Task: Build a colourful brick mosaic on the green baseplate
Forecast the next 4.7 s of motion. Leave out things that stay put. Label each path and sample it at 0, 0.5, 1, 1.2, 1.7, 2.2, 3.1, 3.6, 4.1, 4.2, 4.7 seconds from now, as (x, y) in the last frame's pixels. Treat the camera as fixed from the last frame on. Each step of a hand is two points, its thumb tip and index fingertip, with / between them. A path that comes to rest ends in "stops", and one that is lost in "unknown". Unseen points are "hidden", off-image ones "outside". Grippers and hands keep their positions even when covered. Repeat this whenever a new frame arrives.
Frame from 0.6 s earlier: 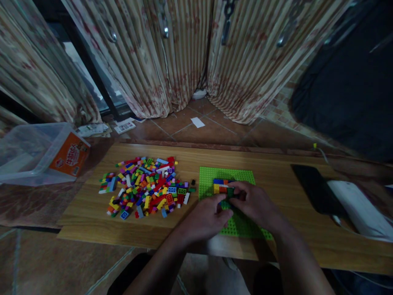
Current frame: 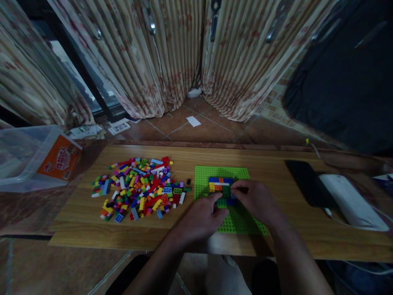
left hand: (228, 210)/(228, 196) (229, 212)/(225, 195) (227, 211)/(223, 192) (227, 211)/(225, 193) (227, 211)/(224, 195) (227, 211)/(225, 196) (226, 211)/(225, 196) (230, 213)/(227, 197) (165, 168)/(169, 180) (157, 166)/(160, 179) (165, 169)/(166, 176)
right hand: (234, 190)/(230, 191) (232, 191)/(227, 189) (231, 191)/(227, 187) (231, 191)/(228, 188) (230, 191)/(227, 188) (230, 187)/(228, 187) (229, 185)/(226, 186) (230, 181)/(229, 183) (200, 194)/(199, 192) (189, 201)/(188, 198) (182, 201)/(182, 202)

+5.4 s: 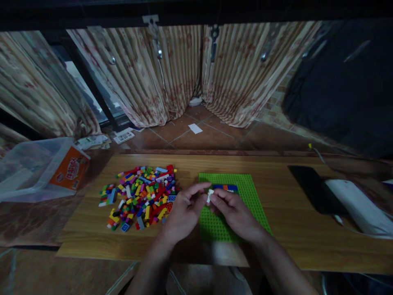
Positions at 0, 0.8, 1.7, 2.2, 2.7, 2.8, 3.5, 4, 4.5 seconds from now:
narrow white brick: (209, 196) (234, 197) stops
left hand: (208, 197)/(213, 187) (234, 202)/(237, 193) (235, 203)/(236, 192) (229, 201)/(234, 193) (230, 205)/(235, 194) (229, 206)/(235, 194) (227, 202)/(231, 188) (206, 188)/(209, 177) (151, 171)/(154, 169)
right hand: (211, 195)/(210, 207) (265, 176)/(259, 181) (260, 180)/(256, 185) (240, 197)/(239, 200) (238, 198)/(239, 201) (238, 198)/(239, 201) (238, 193)/(239, 200) (233, 195)/(239, 199) (230, 190)/(233, 196)

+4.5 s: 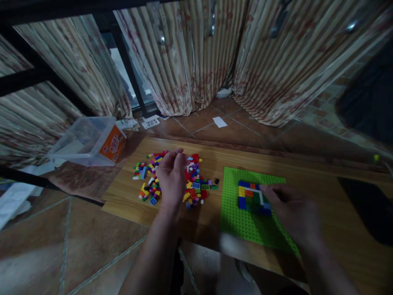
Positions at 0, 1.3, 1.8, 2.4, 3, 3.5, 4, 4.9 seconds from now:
narrow red brick: hidden (178, 189) (188, 181) (232, 188) (255, 201) (252, 201) (256, 203) (257, 203)
left hand: (183, 154)/(185, 152) (165, 159)/(167, 164) (180, 164)/(182, 166) (228, 183)/(228, 191) (240, 195)/(242, 198) (242, 196)/(246, 201) stops
right hand: (260, 187)/(261, 194) (186, 193)/(180, 193) (194, 186)/(193, 185) (230, 191)/(226, 189) (259, 204)/(256, 203) (255, 204)/(253, 201) (269, 202)/(266, 203) (266, 202)/(263, 203)

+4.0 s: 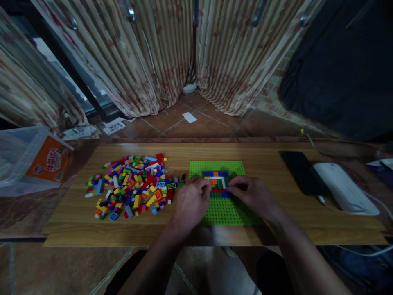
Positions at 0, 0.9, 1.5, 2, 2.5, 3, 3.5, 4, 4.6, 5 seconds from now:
lime green brick: (171, 186) (171, 186) (171, 186) (171, 186) (171, 186) (171, 186) (171, 186) (171, 185) (190, 184) (205, 183)
left hand: (207, 188)/(211, 189) (209, 188)/(211, 190) (209, 188)/(211, 192) (202, 183)/(208, 185) (205, 190)/(207, 190) (206, 199)/(208, 188) (202, 191)/(203, 184) (169, 188)/(173, 185) (189, 178)/(190, 178) (206, 179)/(204, 182)
right hand: (229, 188)/(228, 188) (227, 187)/(226, 189) (227, 188)/(225, 190) (223, 183)/(225, 184) (221, 186)/(224, 186) (221, 185)/(224, 186) (226, 178)/(230, 182) (227, 175)/(229, 180) (227, 171)/(226, 175) (208, 190)/(204, 180)

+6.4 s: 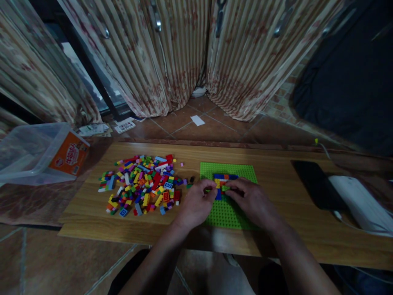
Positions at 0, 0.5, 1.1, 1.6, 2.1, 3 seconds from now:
left hand: (217, 190)/(219, 190) (217, 190)/(220, 190) (216, 192)/(220, 191) (218, 196)/(222, 188) (221, 204)/(222, 188) (219, 203)/(221, 188)

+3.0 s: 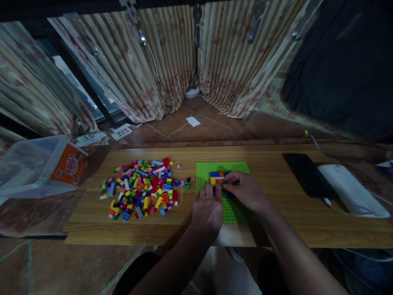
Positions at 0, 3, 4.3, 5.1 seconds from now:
left hand: (216, 200)/(217, 186) (141, 208)/(146, 194) (160, 184)/(162, 183) (172, 184)/(174, 183)
right hand: (225, 184)/(224, 183) (170, 192)/(166, 189) (181, 188)/(176, 188) (180, 186)/(180, 178)

